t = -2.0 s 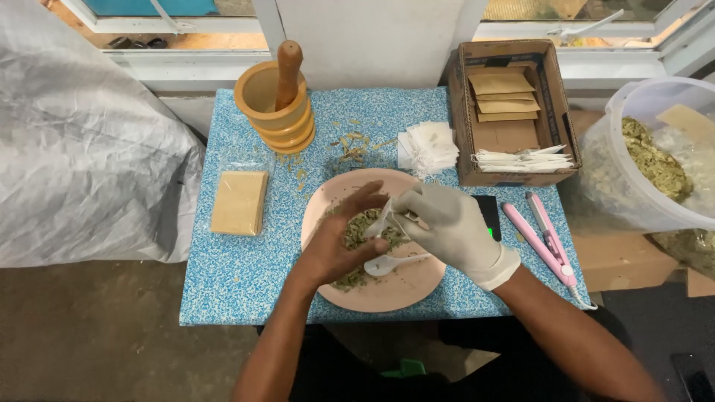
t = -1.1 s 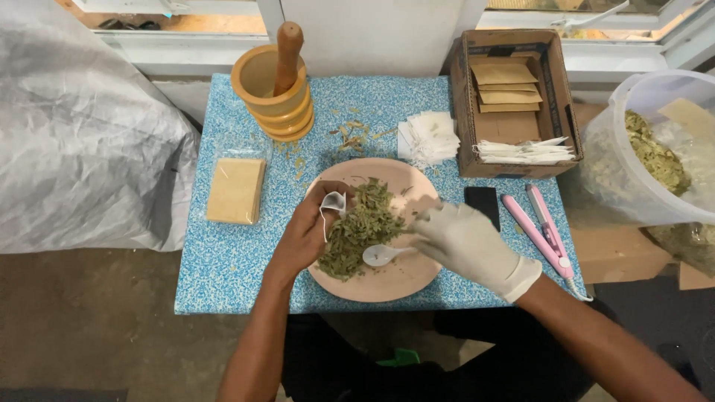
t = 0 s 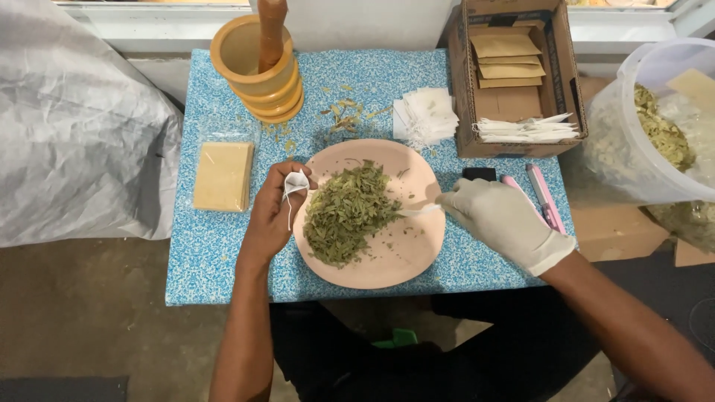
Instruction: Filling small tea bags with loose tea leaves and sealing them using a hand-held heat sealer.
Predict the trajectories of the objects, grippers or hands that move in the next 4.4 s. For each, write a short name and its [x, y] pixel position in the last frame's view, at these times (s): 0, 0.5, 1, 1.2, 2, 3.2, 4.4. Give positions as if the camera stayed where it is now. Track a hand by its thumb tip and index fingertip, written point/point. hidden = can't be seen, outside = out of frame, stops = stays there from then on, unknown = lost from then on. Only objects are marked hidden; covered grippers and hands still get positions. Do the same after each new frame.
white drawstring tea bag: [296, 183] [302, 186] [303, 189] [311, 197] [351, 220] [365, 221] [333, 219]
white plastic spoon: [413, 211] [406, 184] [430, 214] [408, 207] [411, 199] [382, 207] [398, 201]
left hand: [301, 186]/[308, 173] [305, 190]/[314, 177] [304, 196]/[315, 181] [306, 205]/[321, 187] [344, 232]/[361, 208] [369, 227]/[359, 176] [356, 217]/[308, 160]
right hand: [448, 209]/[446, 210] [433, 182]/[431, 182] [452, 200]/[455, 209] [430, 196]/[443, 207] [445, 192]/[433, 187] [433, 179]/[440, 203] [419, 196]/[412, 194]

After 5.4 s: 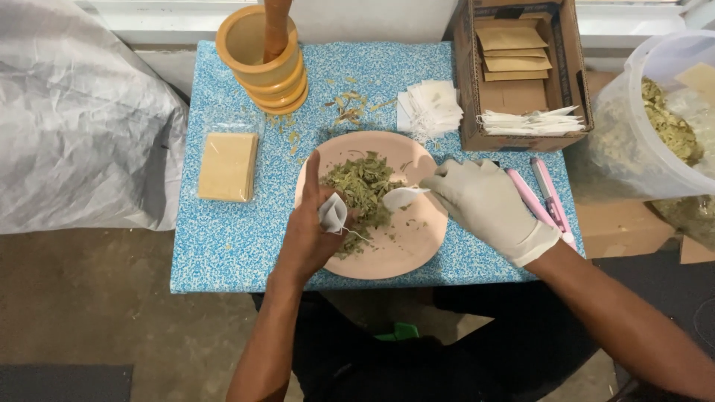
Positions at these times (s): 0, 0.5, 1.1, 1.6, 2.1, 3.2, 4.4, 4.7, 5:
white drawstring tea bag: [333, 213] [308, 187] [322, 206] [348, 220] [370, 217] [373, 209] [371, 213] [332, 217] [331, 217]
white plastic spoon: [406, 195] [379, 266] [380, 225] [399, 207] [385, 207] [404, 200] [392, 208] [418, 213] [403, 231]
left hand: [357, 217]/[312, 156] [329, 182]/[276, 129] [345, 206]/[304, 145] [365, 230]/[357, 194] [382, 233]/[364, 161] [384, 238]/[374, 177] [377, 231]/[380, 191] [354, 234]/[349, 185] [348, 234]/[350, 186]
right hand: [432, 191]/[428, 190] [405, 252]/[398, 251] [405, 217]/[399, 213] [434, 196]/[424, 196] [426, 176]/[431, 207] [419, 192]/[416, 194] [439, 184]/[434, 218] [446, 208]/[446, 211] [428, 219]/[428, 220]

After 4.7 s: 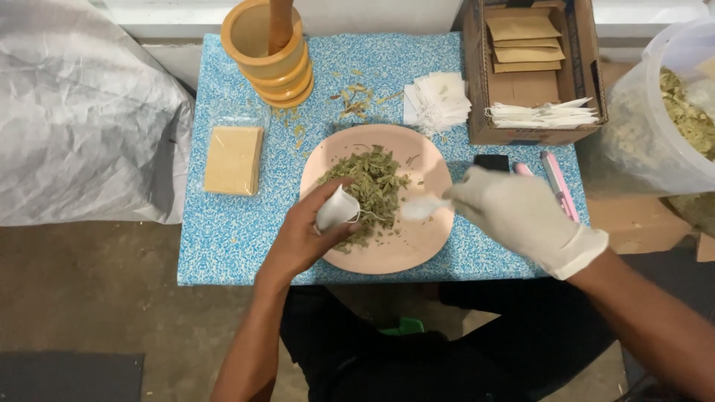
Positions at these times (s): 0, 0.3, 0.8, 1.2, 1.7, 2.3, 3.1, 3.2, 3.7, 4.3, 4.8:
white drawstring tea bag: [337, 209] [337, 209] [357, 195] [373, 194] [387, 182] [350, 173] [331, 172] [330, 173] [358, 190] [380, 188] [339, 177]
white plastic spoon: [425, 207] [410, 223] [409, 194] [431, 174] [414, 165] [410, 173] [383, 213] [387, 212] [415, 176] [395, 174] [402, 191]
left hand: [359, 227]/[355, 177] [353, 226]/[356, 177] [362, 209]/[364, 163] [381, 211]/[379, 158] [392, 196]/[386, 144] [361, 184]/[339, 128] [341, 179]/[331, 125] [339, 183]/[333, 132] [360, 205]/[364, 156] [384, 207]/[384, 158] [348, 187]/[312, 132]
right hand: [453, 201]/[454, 205] [436, 212]/[435, 214] [430, 192]/[425, 189] [461, 174]/[448, 169] [438, 161]/[443, 172] [449, 175]/[450, 177] [407, 213]/[398, 209] [414, 211]/[405, 207] [463, 171]/[445, 168] [431, 158]/[437, 159] [443, 196]/[446, 192]

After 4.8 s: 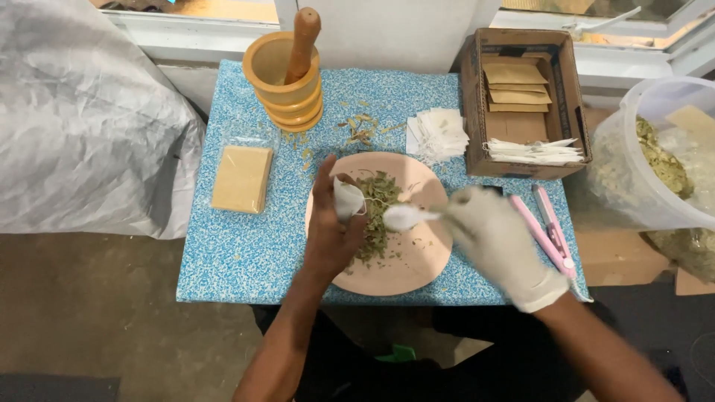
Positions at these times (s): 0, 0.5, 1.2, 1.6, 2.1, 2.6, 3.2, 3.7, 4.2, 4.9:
white drawstring tea bag: [347, 200] [365, 217] [375, 216] [377, 218] [384, 218] [383, 214] [391, 201] [411, 191] [411, 193] [432, 204]
white plastic spoon: [411, 216] [401, 246] stops
left hand: [355, 210]/[325, 157] [374, 220]/[344, 171] [379, 220]/[357, 168] [382, 223]/[363, 168] [387, 226]/[377, 172] [384, 224]/[369, 168] [411, 220]/[365, 157] [394, 199]/[401, 191] [394, 201]/[400, 187] [415, 201]/[411, 196]
right hand: [444, 222]/[446, 219] [417, 229]/[410, 228] [391, 225]/[381, 193] [396, 213]/[389, 191] [402, 208]/[398, 197] [407, 205]/[406, 182] [401, 200]/[408, 183] [435, 192]/[434, 176] [429, 199]/[431, 189] [455, 211]/[454, 208]

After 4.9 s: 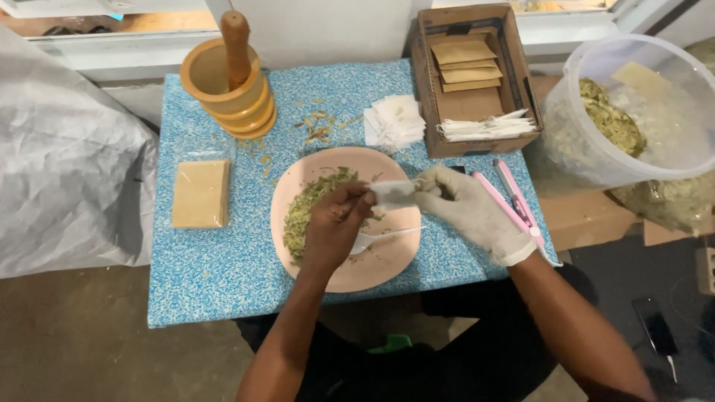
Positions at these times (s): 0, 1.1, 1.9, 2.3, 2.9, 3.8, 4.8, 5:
white drawstring tea bag: [393, 194] [448, 179] [448, 180] [445, 177] [451, 189] [453, 186] [461, 180] [461, 181]
left hand: [371, 195]/[368, 190] [270, 200]/[287, 199] [255, 202]/[278, 212] [259, 202]/[280, 211] [261, 203]/[281, 211] [263, 206]/[282, 216] stops
right hand: [413, 199]/[413, 196] [546, 158]/[538, 152] [468, 181]/[466, 170] [460, 189]/[460, 178] [478, 184]/[473, 177] [474, 190]/[453, 186] [481, 190]/[462, 182] [482, 181]/[463, 170]

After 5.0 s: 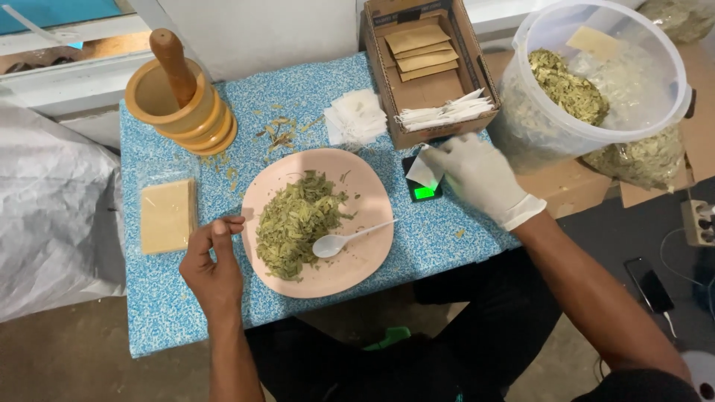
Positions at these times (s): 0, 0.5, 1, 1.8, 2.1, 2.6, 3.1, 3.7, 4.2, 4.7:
left hand: [215, 222]/[239, 230] [214, 223]/[238, 230] [212, 226]/[235, 233] [209, 225]/[232, 232] [210, 225]/[234, 231] [209, 226]/[233, 233] [203, 228]/[228, 235] [201, 235]/[226, 241] [209, 231]/[231, 238] [213, 243]/[228, 241]
right hand: [447, 165]/[427, 157] [453, 179]/[429, 174] [449, 169]/[437, 157] [433, 174]/[418, 167] [434, 171]/[418, 163] [438, 177]/[415, 170] [453, 154]/[436, 139] [480, 196]/[492, 160] [458, 188]/[449, 167] [447, 193]/[435, 162]

